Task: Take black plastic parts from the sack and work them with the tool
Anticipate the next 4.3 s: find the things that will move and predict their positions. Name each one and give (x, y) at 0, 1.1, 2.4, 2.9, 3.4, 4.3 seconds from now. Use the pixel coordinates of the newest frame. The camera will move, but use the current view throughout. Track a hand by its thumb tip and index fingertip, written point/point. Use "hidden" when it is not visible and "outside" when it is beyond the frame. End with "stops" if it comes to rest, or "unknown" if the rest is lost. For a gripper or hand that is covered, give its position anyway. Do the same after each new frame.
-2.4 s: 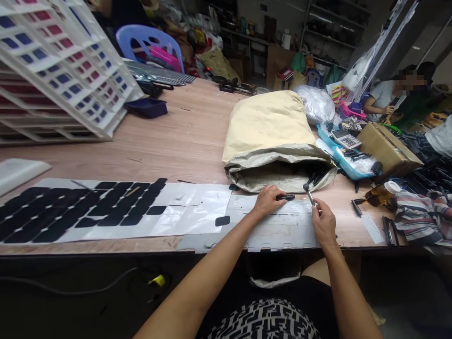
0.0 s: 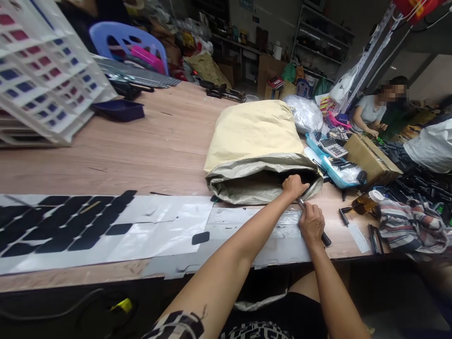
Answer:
black plastic part: hidden (273, 212) (273, 211) (272, 295) hidden hidden
left hand: (308, 185)/(300, 185) (273, 214)/(275, 209) (273, 213)/(277, 208) (267, 300)/(276, 289) (289, 193)/(288, 191) (271, 193)/(271, 191)

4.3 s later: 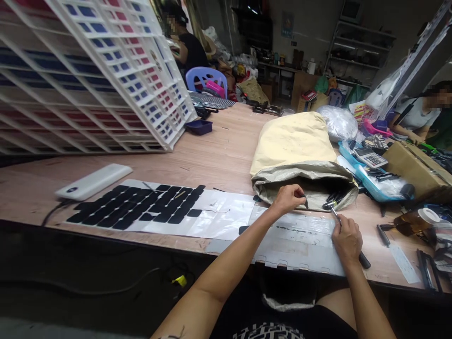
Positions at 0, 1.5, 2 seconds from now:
small hammer with black handle: (347, 234) (334, 237) (323, 236)
black plastic part: (305, 202) (308, 216) (306, 215)
left hand: (303, 199)/(303, 196) (308, 219)/(311, 215) (308, 218)/(312, 215)
right hand: (340, 223)/(338, 215) (334, 234)/(331, 225) (325, 235)/(321, 226)

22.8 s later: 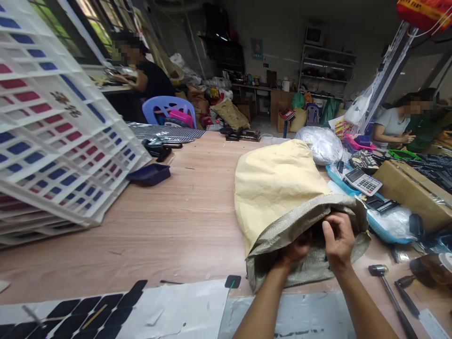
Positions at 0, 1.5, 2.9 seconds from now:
pale yellow woven sack: (291, 209) (287, 197) (285, 192)
right hand: (325, 220)/(325, 216) (256, 258)/(257, 237) (336, 201)/(328, 205)

